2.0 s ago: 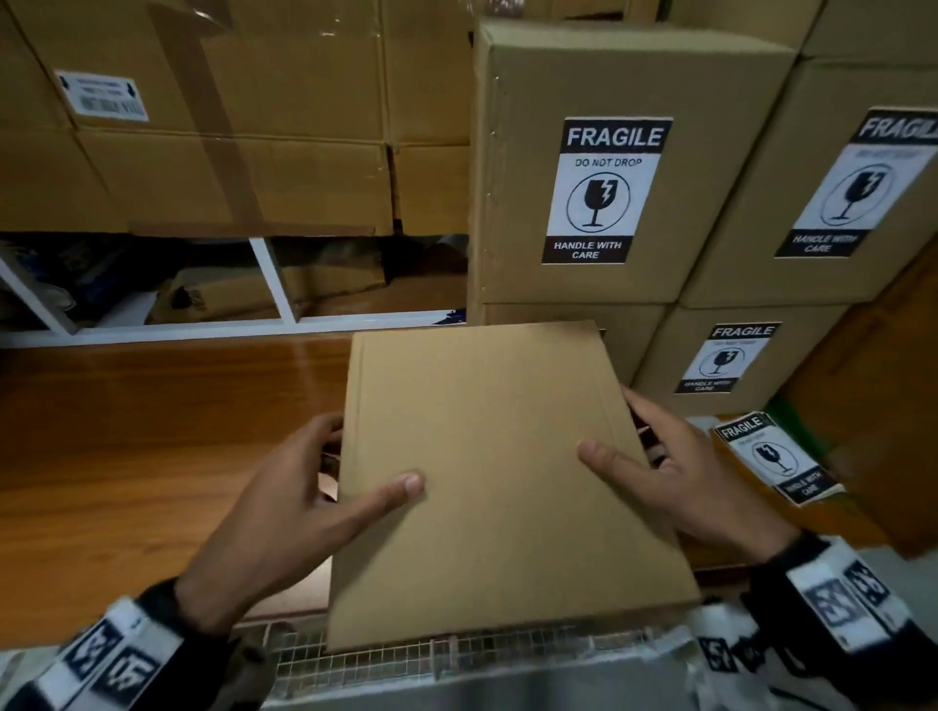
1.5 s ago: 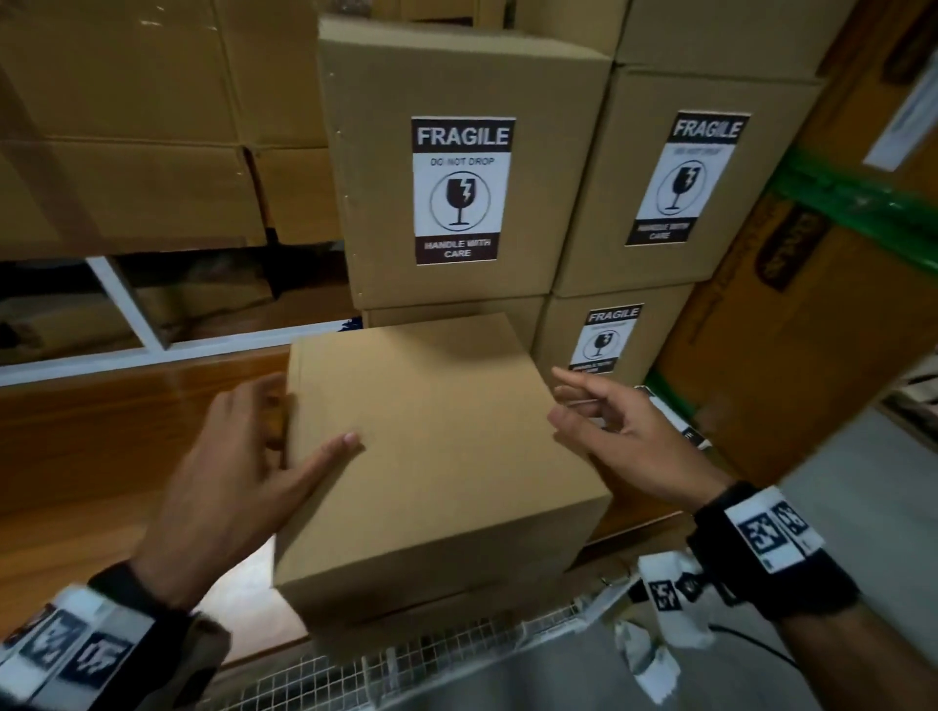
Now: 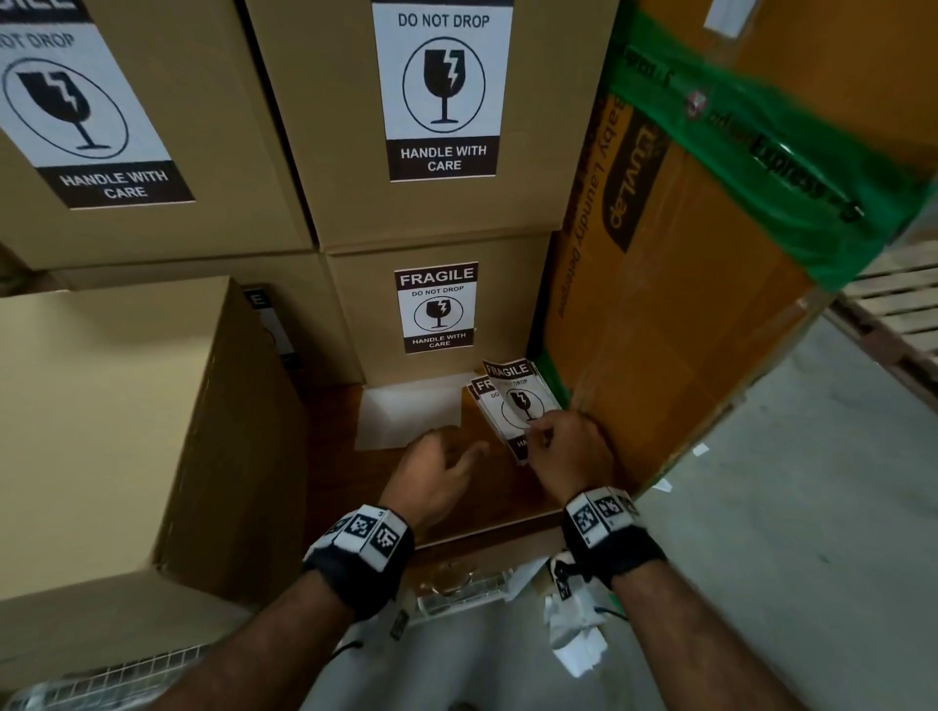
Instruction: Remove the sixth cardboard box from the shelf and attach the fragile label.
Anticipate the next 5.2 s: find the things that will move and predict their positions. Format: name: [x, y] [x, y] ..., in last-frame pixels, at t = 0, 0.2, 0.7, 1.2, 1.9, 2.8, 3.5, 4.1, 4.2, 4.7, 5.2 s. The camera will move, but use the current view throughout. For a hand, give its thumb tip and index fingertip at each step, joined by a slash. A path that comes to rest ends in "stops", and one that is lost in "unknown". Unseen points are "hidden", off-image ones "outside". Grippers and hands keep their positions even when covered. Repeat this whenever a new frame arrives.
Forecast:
fragile label: [523, 403] [471, 408] [374, 451] outside outside outside outside outside outside outside outside
left hand: [489, 442]/[477, 442] [484, 391]/[477, 399] [359, 410]/[382, 400] outside/[54, 462] outside outside outside outside outside outside outside
right hand: [531, 428]/[528, 428] [508, 455]/[509, 459] [443, 429]/[445, 412] [92, 505]/[78, 413] outside outside outside outside outside outside outside

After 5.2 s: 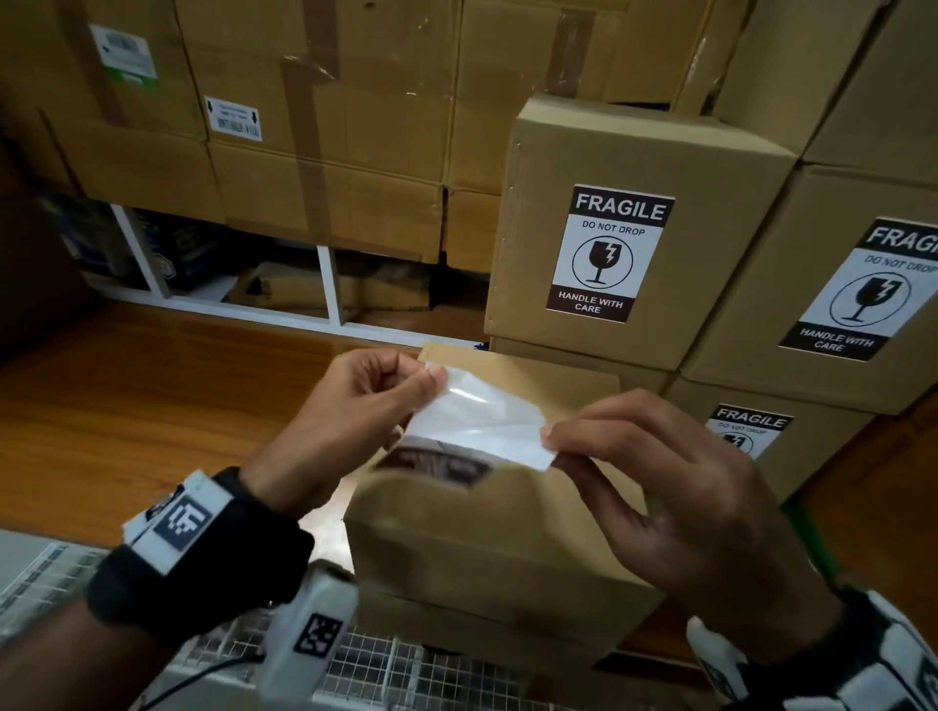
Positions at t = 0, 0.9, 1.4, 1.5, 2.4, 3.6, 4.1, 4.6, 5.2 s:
fragile label: [462, 452] [475, 428] [482, 417] [482, 414] [533, 416] [518, 432] stops
white label backing sheet: [469, 403] [456, 346] [451, 326] hidden hidden hidden hidden hidden hidden

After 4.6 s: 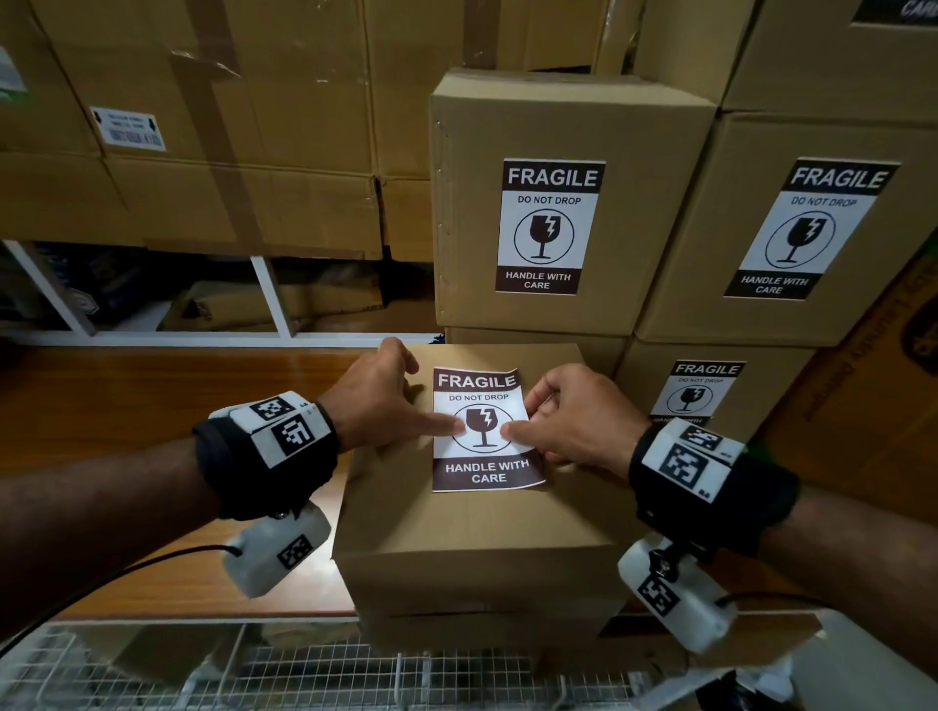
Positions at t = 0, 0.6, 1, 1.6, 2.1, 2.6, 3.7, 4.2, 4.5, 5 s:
left hand: [467, 426]/[419, 370] [449, 461]/[396, 373] [457, 491]/[432, 383] [454, 485]/[462, 411] [458, 485]/[415, 373] [456, 481]/[434, 389] [457, 571]/[477, 423] [464, 560]/[496, 489] [448, 525]/[483, 494] [446, 517]/[459, 394]
right hand: [499, 431]/[524, 414] [515, 453]/[560, 380] [526, 473]/[555, 386] [516, 455]/[503, 377] [470, 434]/[440, 382] [526, 469]/[504, 383] [577, 555]/[516, 474] [557, 500]/[511, 450] [542, 493]/[506, 422] [532, 504]/[499, 424]

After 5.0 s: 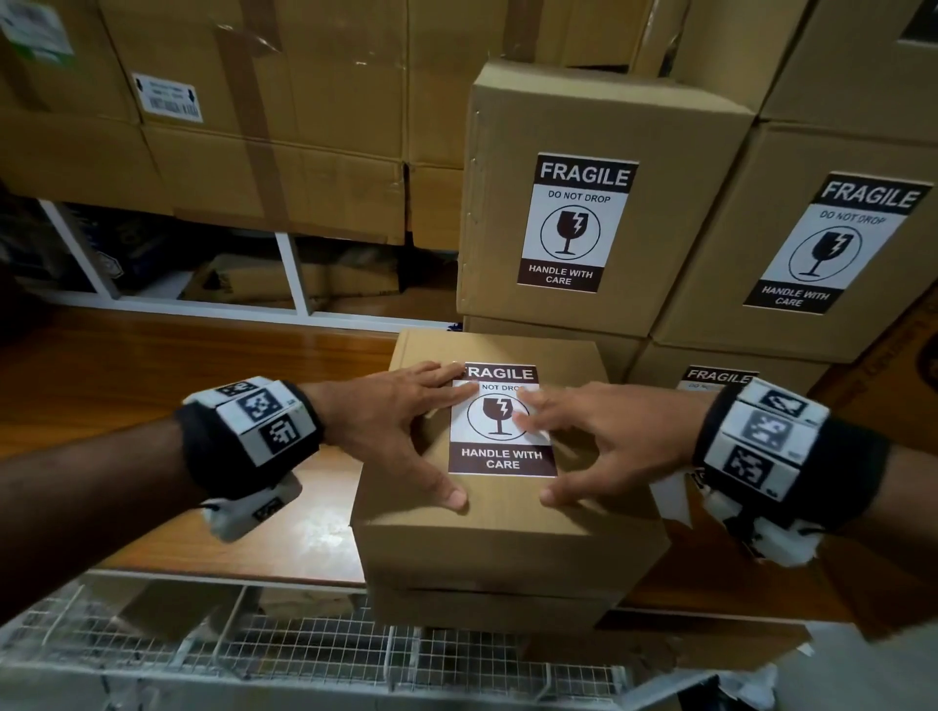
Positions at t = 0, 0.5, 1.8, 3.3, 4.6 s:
cardboard box: [503, 481] [503, 481] [495, 489] [534, 566] [530, 476]
fragile label: [498, 418] [498, 416] [498, 422] [548, 636] [506, 549]
left hand: [458, 494]/[476, 379] [466, 489]/[485, 384] [471, 451]/[415, 354] [467, 662]/[337, 441] [471, 538]/[452, 437]
right hand: [542, 489]/[513, 411] [542, 483]/[523, 359] [543, 488]/[551, 399] [586, 609]/[729, 415] [508, 654]/[515, 567]

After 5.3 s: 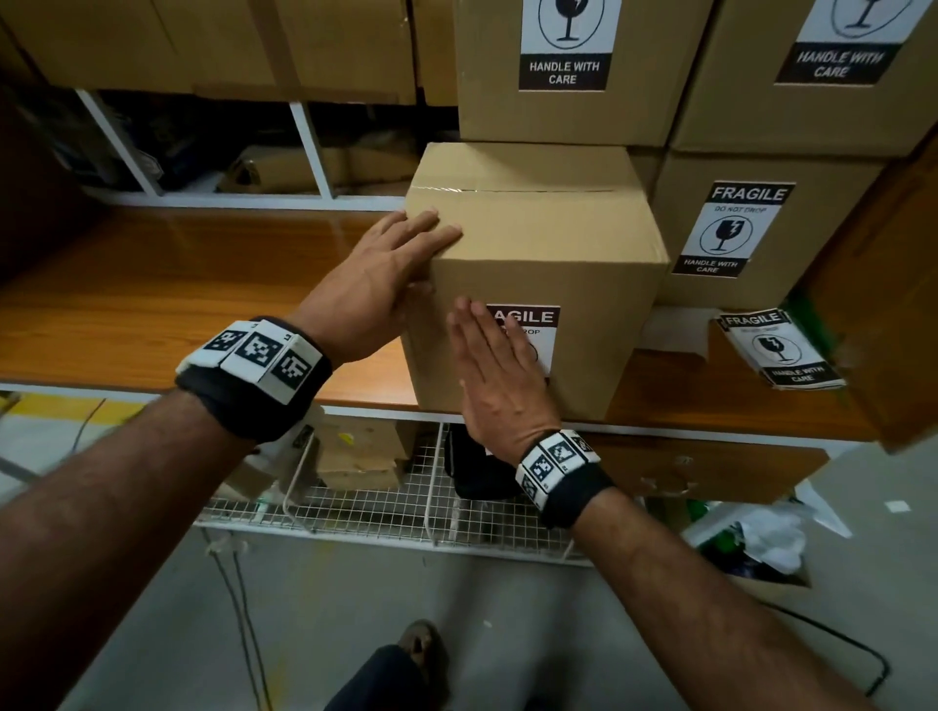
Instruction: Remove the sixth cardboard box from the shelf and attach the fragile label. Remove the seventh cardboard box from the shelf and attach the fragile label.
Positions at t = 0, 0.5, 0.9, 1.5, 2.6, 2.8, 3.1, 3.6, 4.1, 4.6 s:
cardboard box: [531, 279] [526, 270] [522, 269] [464, 119] outside outside outside outside outside hidden
fragile label: [525, 337] [508, 346] [508, 347] [445, 197] outside outside outside outside outside hidden
left hand: [418, 284]/[449, 221] [436, 318]/[451, 223] [490, 386]/[418, 318] [387, 331]/[262, 189] outside outside outside outside [242, 74]/outside outside
right hand: [469, 382]/[457, 310] [535, 480]/[520, 402] [555, 380]/[657, 302] [519, 306]/[653, 115] outside outside outside outside [397, 8]/outside [6, 161]/outside

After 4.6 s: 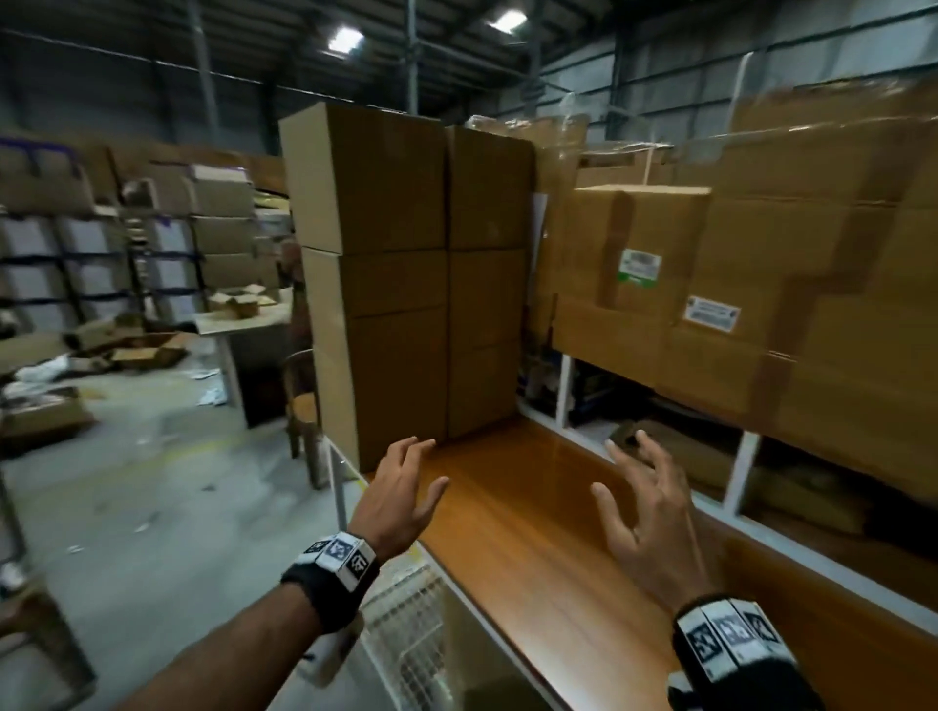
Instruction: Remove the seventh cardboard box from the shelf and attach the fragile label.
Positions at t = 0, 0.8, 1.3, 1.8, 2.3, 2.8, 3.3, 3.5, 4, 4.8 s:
plain cardboard box: [366, 179] [366, 179] [364, 180] [358, 173] [338, 166] [549, 326] [720, 635] [782, 678] [857, 707] [782, 689]
left hand: [448, 475]/[433, 439] [315, 234]/[299, 225] [293, 194]/[297, 208] [297, 211]/[277, 199] [276, 226]/[246, 185] [448, 376]/[416, 317] outside/[629, 636] outside/[695, 665] outside/[732, 698] outside
right hand: [597, 489]/[609, 446] [351, 257]/[364, 220] [324, 227]/[345, 179] [334, 228]/[357, 177] [343, 251]/[376, 188] [535, 420]/[607, 363] outside outside outside unknown

